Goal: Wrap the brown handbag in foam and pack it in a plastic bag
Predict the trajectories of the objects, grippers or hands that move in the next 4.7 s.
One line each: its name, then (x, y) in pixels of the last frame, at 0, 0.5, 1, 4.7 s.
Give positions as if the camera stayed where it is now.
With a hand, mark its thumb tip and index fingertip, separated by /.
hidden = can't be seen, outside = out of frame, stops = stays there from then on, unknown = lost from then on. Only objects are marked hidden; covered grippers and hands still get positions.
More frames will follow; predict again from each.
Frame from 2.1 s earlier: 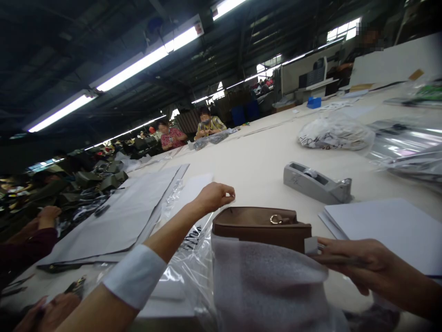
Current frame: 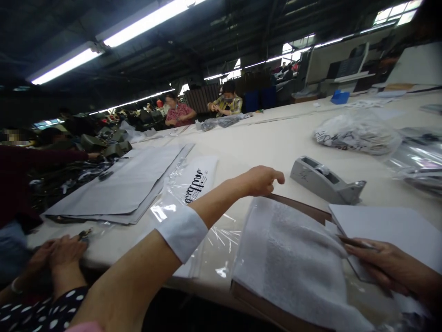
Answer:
brown handbag wrapped in foam: (290, 258) (289, 255) (289, 253) (268, 229)
clear plastic bag with black logo: (204, 207) (248, 168) (243, 179) (260, 185)
left hand: (269, 186)/(283, 186) (311, 207)/(325, 209) (296, 202)/(305, 192) (224, 220)/(222, 211)
right hand: (346, 246)/(337, 244) (340, 251)/(334, 248) (293, 198)/(284, 191) (314, 208)/(312, 206)

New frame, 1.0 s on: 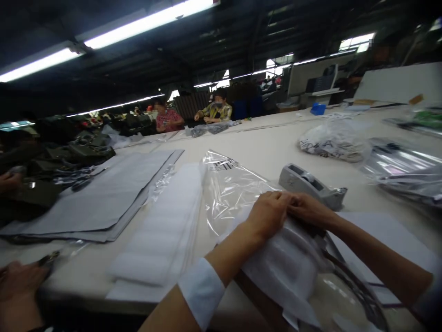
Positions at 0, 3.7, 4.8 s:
brown handbag wrapped in foam: (280, 267) (259, 242) hidden
clear plastic bag with black logo: (231, 189) (248, 194) hidden
left hand: (284, 212)/(292, 201) (212, 234)/(210, 223) unknown
right hand: (281, 207)/(272, 200) (301, 216)/(299, 214) unknown

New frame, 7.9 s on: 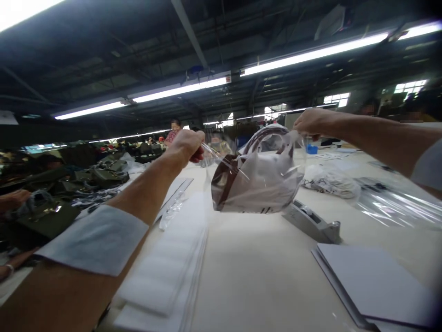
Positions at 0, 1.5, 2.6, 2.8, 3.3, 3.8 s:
brown handbag wrapped in foam: (256, 180) (242, 212) stops
clear plastic bag with black logo: (254, 175) (248, 213) (249, 204) (245, 204) (241, 210) (255, 216)
white cardboard sheet: (380, 281) (373, 279) (276, 233) (271, 223) (238, 203) (247, 205)
white cardboard sheet: hidden hidden (356, 248) (356, 248) (356, 248) (361, 263)
right hand: (292, 132)/(297, 136) (365, 277)/(352, 250) (309, 253)/(301, 242) (300, 235)/(296, 227) (247, 215)/(244, 215) (381, 306)/(361, 262)

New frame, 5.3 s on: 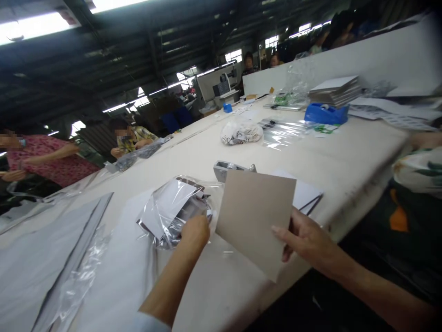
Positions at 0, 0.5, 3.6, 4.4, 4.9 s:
brown handbag wrapped in foam: (174, 214) (170, 207) (173, 207) (178, 216) (183, 218)
clear plastic bag with black logo: (178, 214) (176, 208) (180, 209) (177, 216) (178, 225)
white cardboard sheet: (254, 219) (240, 228) (208, 215) (210, 209) (210, 209)
left hand: (208, 229)/(206, 229) (197, 212)/(193, 218) (196, 211)/(192, 214) (197, 229)/(198, 226) (156, 208)/(160, 190)
right hand: (274, 226)/(267, 213) (247, 243)/(240, 231) (207, 215)/(207, 219) (219, 227)/(223, 237) (208, 215)/(212, 222)

